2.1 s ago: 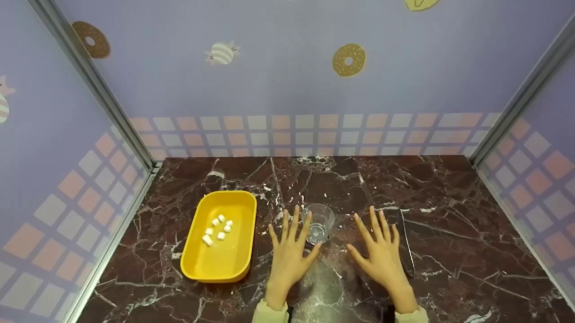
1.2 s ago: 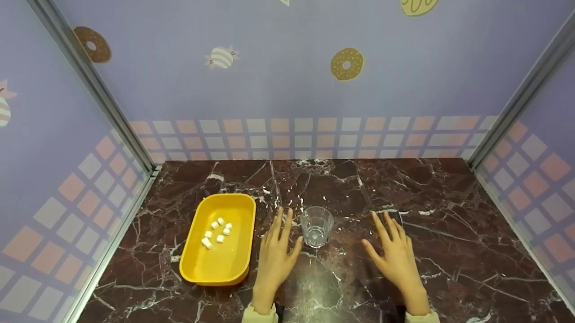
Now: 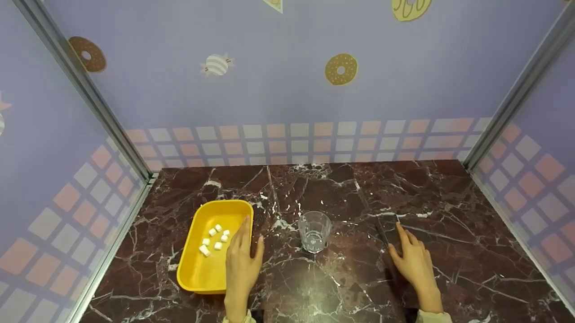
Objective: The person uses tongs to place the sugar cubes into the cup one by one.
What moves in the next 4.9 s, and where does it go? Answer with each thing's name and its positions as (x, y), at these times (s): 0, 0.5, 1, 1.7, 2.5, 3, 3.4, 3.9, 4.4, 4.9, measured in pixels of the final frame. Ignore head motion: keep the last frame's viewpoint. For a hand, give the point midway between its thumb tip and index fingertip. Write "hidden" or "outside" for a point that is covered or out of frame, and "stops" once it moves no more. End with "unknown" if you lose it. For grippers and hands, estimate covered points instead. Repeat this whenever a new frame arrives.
left hand: (252, 223) (217, 230) (187, 241) (186, 248) (185, 248) stops
right hand: (390, 230) (389, 235) (388, 238) (391, 245) (395, 246) (398, 243) (400, 242) (399, 246) (401, 250) (397, 240)

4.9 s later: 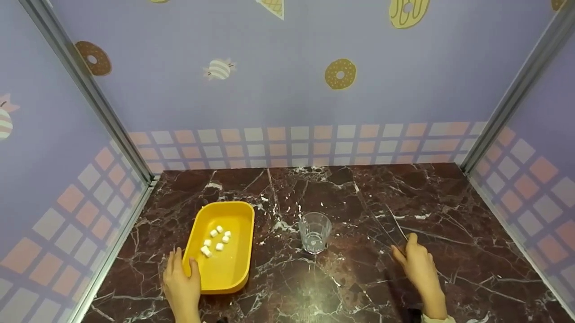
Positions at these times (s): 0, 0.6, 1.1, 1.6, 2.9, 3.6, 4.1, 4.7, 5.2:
metal tongs: (394, 231) (367, 219) (340, 212) (317, 206) (259, 202) (239, 221) (231, 236) (228, 248) (228, 248)
right hand: (396, 240) (369, 227) (345, 218) (323, 212) (265, 207) (245, 222) (238, 238) (235, 248) (237, 248)

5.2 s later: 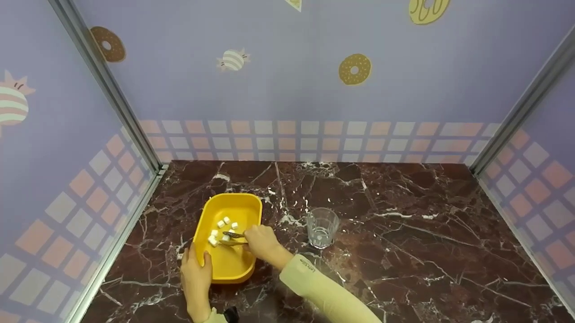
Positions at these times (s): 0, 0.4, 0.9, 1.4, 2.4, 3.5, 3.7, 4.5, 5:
metal tongs: (236, 239) (237, 239) (239, 237) (243, 236) (280, 216) (339, 221) (341, 225) (339, 222) (317, 209)
white sugar cube: (226, 238) (226, 238) (226, 236) (229, 234) (259, 207) (320, 209) (321, 214) (320, 240) (320, 240)
right hand: (245, 239) (247, 239) (248, 239) (252, 238) (284, 216) (343, 222) (344, 226) (343, 222) (320, 210)

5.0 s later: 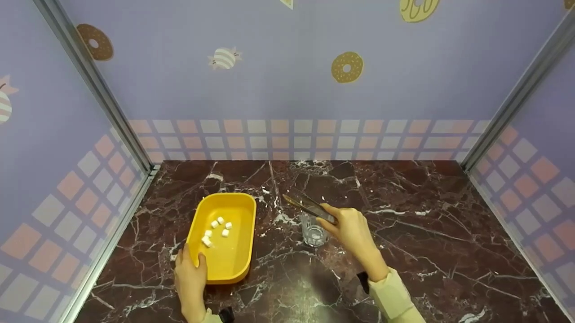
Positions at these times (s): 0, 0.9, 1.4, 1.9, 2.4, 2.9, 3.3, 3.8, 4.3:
metal tongs: (311, 207) (264, 203) (244, 214) (241, 222) (238, 225) (239, 225) (244, 221) (263, 215) (307, 213)
white sugar cube: (228, 225) (228, 225) (228, 225) (228, 225) (229, 224) (230, 224) (232, 219) (246, 210) (287, 203)
right hand: (315, 208) (267, 203) (250, 214) (249, 223) (248, 224) (249, 225) (252, 223) (270, 217) (312, 216)

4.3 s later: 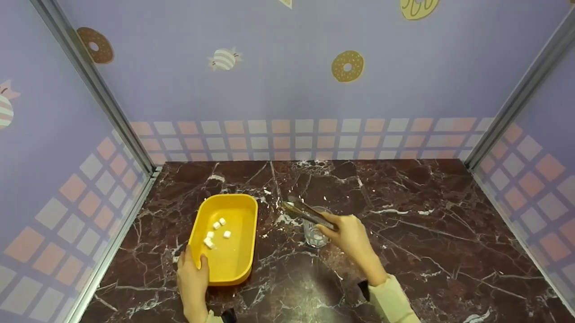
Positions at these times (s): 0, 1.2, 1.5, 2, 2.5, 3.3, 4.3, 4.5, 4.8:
metal tongs: (308, 214) (332, 223) (324, 218) (289, 207) (258, 207) (239, 227) (236, 235) (239, 234) (246, 225)
white sugar cube: (288, 205) (319, 237) stops
white sugar cube: (226, 234) (226, 234) (226, 234) (226, 234) (226, 234) (226, 234) (226, 234) (228, 232) (233, 223)
right hand: (314, 217) (337, 226) (328, 220) (295, 209) (263, 208) (246, 229) (246, 235) (248, 233) (253, 226)

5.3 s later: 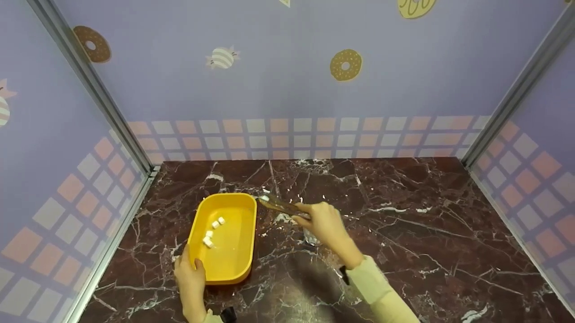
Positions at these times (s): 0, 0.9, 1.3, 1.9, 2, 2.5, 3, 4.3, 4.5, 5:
metal tongs: (283, 207) (339, 221) (338, 223) (328, 215) (320, 211) (274, 202) (236, 228) (220, 245) (222, 244) (241, 228)
white sugar cube: (264, 198) (318, 211) (319, 226) stops
white sugar cube: (209, 244) (209, 244) (209, 244) (209, 244) (209, 244) (209, 244) (209, 244) (209, 243) (210, 243) (227, 223)
right hand: (289, 209) (342, 224) (341, 226) (330, 216) (325, 214) (279, 205) (243, 227) (231, 244) (233, 244) (251, 229)

